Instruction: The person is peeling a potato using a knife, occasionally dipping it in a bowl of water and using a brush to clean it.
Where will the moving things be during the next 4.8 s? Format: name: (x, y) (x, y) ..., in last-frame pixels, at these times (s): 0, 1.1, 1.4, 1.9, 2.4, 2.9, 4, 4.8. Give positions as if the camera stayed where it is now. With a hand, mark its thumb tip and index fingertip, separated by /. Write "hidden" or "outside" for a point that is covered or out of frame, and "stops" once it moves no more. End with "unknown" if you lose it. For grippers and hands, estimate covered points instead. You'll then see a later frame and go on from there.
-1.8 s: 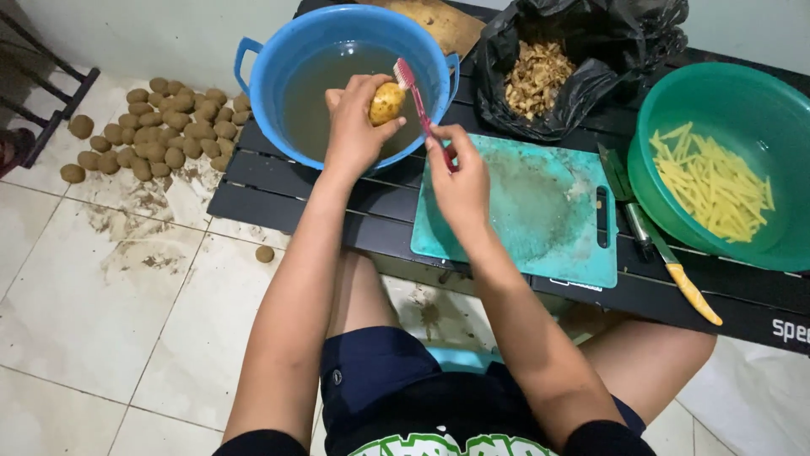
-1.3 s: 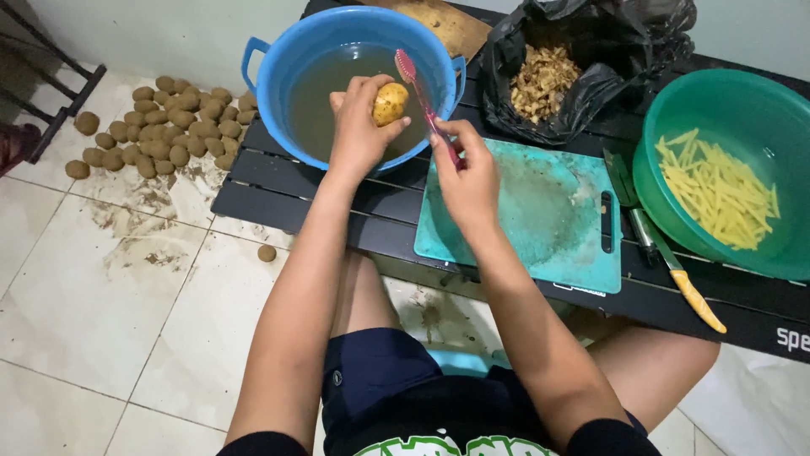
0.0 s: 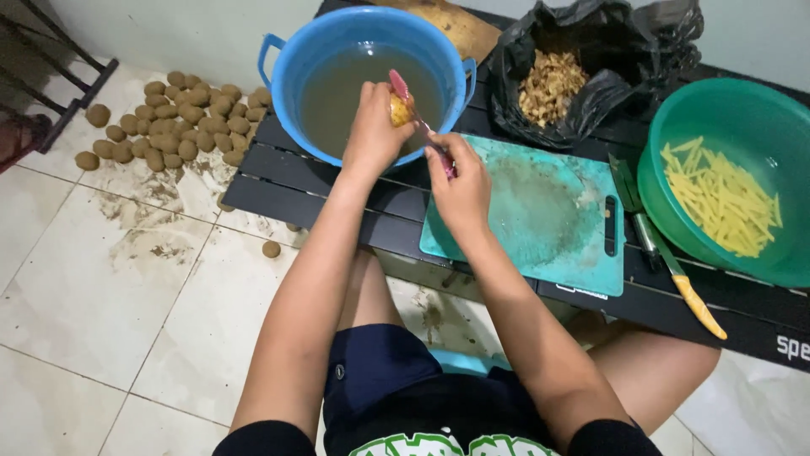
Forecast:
yellow potato: (399, 110) (395, 105) (392, 103) (387, 102) (391, 99) (369, 83) (352, 60) (372, 94)
pink toothbrush: (423, 125) (416, 135) (419, 133) (426, 135) (430, 123) (438, 115) (426, 107) (421, 149)
left hand: (416, 124)/(399, 100) (413, 127)/(385, 96) (411, 122)/(385, 95) (405, 115)/(386, 92) (414, 114)/(392, 89) (353, 65)/(362, 63) (347, 27)/(356, 41) (378, 65)/(367, 75)
right hand: (430, 152)/(432, 145) (424, 160)/(424, 149) (425, 161)/(428, 149) (436, 159)/(436, 152) (440, 147)/(439, 141) (447, 141)/(447, 131) (436, 131)/(431, 121) (432, 179)/(427, 163)

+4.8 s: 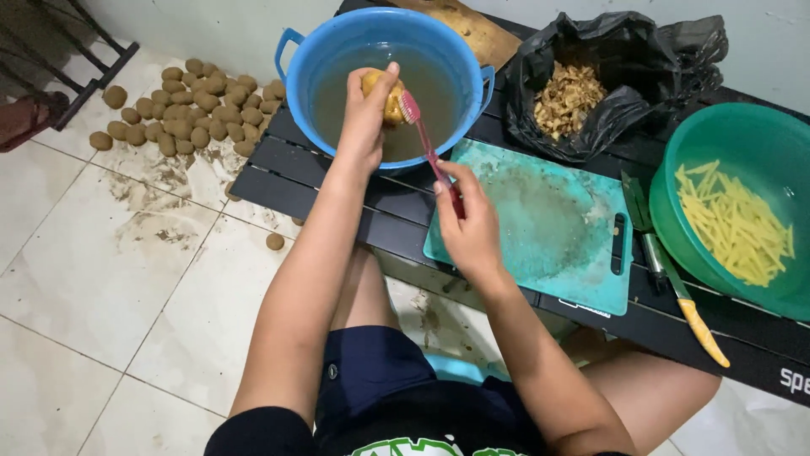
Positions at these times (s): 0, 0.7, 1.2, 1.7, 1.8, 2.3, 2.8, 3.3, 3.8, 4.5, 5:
left hand: (394, 67)/(383, 76) (375, 67)/(379, 80) (373, 69)/(373, 77) (377, 67)/(376, 72) (372, 67)/(373, 72) (403, 76)/(396, 65) (390, 68)/(382, 46) (371, 73)/(389, 56) (378, 79)/(403, 63) (375, 78)/(400, 62) (374, 75)/(396, 61)
right hand: (440, 186)/(436, 170) (432, 187)/(429, 173) (422, 189)/(421, 182) (429, 185)/(426, 181) (435, 192)/(432, 186) (438, 190)/(433, 186) (448, 188)/(443, 183) (456, 181)/(450, 172) (458, 181)/(448, 170) (457, 179)/(449, 168) (457, 186)/(452, 177)

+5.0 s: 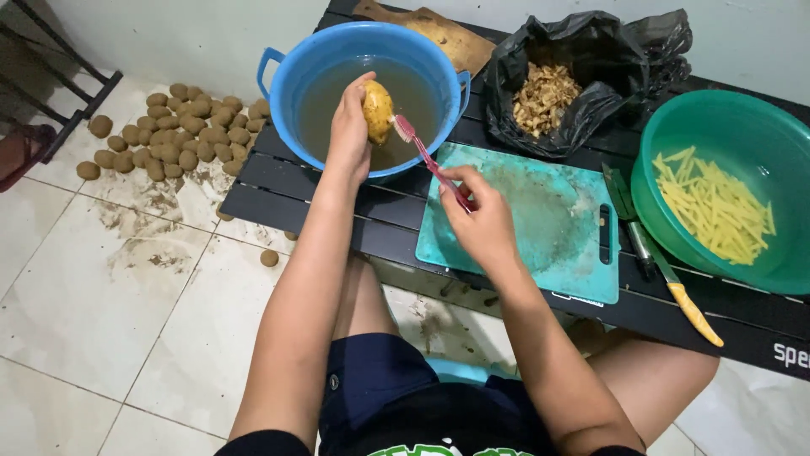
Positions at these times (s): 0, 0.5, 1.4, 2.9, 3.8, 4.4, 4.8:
yellow potato: (377, 110) (377, 109) (379, 110) (373, 114) (391, 120) (385, 114) (380, 111)
pink toothbrush: (432, 163) (412, 173) (408, 132) (417, 163) stops
left hand: (356, 87)/(376, 72) (335, 80)/(378, 75) (336, 78)/(385, 82) (335, 74)/(375, 90) (368, 81)/(390, 100) (370, 92)/(381, 85) (374, 82)/(371, 87)
right hand: (444, 189)/(439, 180) (422, 203)/(418, 191) (416, 161)/(414, 150) (425, 192)/(422, 182) (424, 181)/(421, 168) (423, 176)/(422, 164) (427, 185)/(425, 177)

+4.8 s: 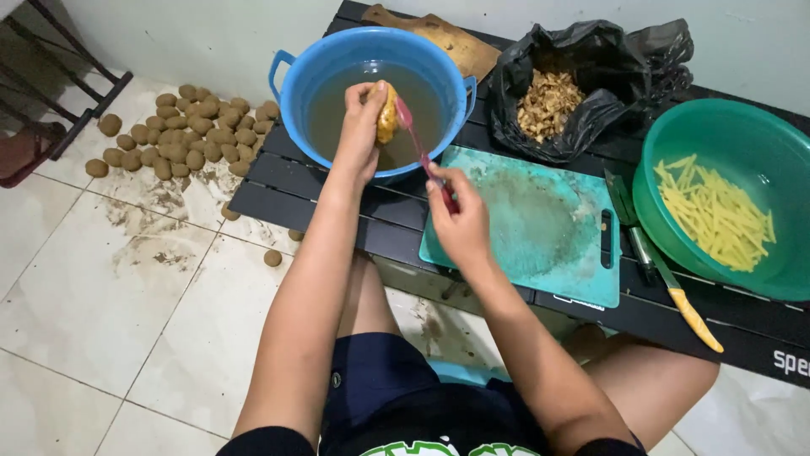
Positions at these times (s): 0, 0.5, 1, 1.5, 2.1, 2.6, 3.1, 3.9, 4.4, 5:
pink toothbrush: (424, 157) (420, 168) (429, 168) (433, 165) (442, 157) (431, 163) stops
left hand: (382, 84)/(379, 89) (379, 85)/(374, 85) (382, 87)/(375, 83) (387, 91)/(379, 83) (367, 84)/(373, 80) (359, 87)/(369, 82) stops
right hand: (432, 186)/(430, 177) (428, 193)/(425, 190) (439, 193)/(435, 189) (443, 188)/(437, 184) (451, 182)/(447, 175) (443, 187)/(439, 182) (434, 191)/(429, 186) (443, 190)/(437, 185) (441, 192)/(432, 186) (443, 191)/(438, 189)

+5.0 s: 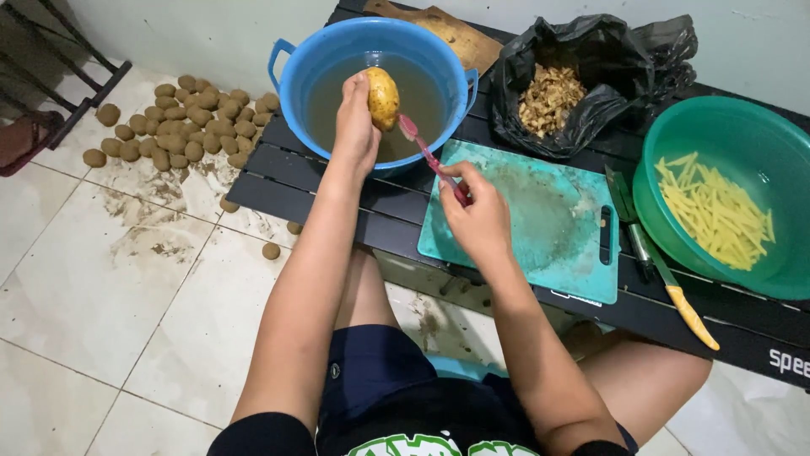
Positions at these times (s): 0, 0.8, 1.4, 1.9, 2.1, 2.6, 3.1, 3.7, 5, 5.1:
yellow potato: (381, 99) (384, 99) (385, 99) (400, 107) (396, 105) (396, 102) (378, 98) (366, 90) (375, 109) (373, 112)
pink toothbrush: (432, 160) (434, 147) (429, 151) (434, 124) (430, 147) (427, 122) (440, 137) (402, 152) (413, 139) (411, 152)
left hand: (360, 76)/(371, 71) (364, 75)/(377, 71) (365, 75)/(379, 71) (385, 81)/(404, 79) (379, 78)/(398, 76) (377, 76)/(395, 79) (361, 63)/(372, 64) (338, 70)/(360, 73) (350, 72)/(376, 84) (348, 74)/(386, 87)
right hand: (444, 184)/(440, 181) (442, 173)/(439, 167) (436, 177)/(431, 172) (440, 152)/(437, 148) (435, 177)/(433, 173) (431, 151)/(429, 146) (445, 164)/(442, 156) (408, 178)/(406, 172) (418, 167)/(415, 156) (417, 185)/(416, 173)

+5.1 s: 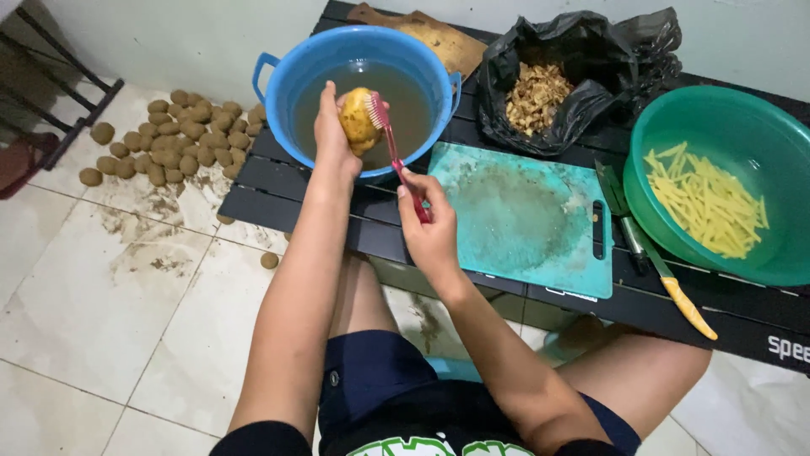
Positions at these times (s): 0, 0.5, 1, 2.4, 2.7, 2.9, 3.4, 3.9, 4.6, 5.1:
yellow potato: (358, 119) (364, 108) (354, 102) (336, 107) (340, 120) (357, 109) (372, 115) (353, 105) (363, 106) (388, 105)
pink toothbrush: (396, 158) (408, 162) (396, 157) (412, 112) (389, 114) (393, 116) (408, 115) (413, 85) (414, 98) (434, 125)
left hand: (331, 83)/(370, 93) (316, 82)/(362, 83) (335, 78)/(354, 88) (302, 89)/(319, 106) (326, 91)/(315, 111) (380, 110)/(353, 99) (378, 118)/(367, 106) (330, 68)/(361, 85) (369, 91)/(364, 86) (406, 122)/(395, 90)
right hand: (404, 190)/(402, 179) (414, 190)/(412, 179) (401, 185)/(398, 174) (421, 135)/(417, 123) (403, 127)/(397, 123) (404, 121)/(399, 124) (423, 126)/(419, 125) (426, 95)/(422, 92) (421, 120)/(420, 113) (445, 148)/(442, 139)

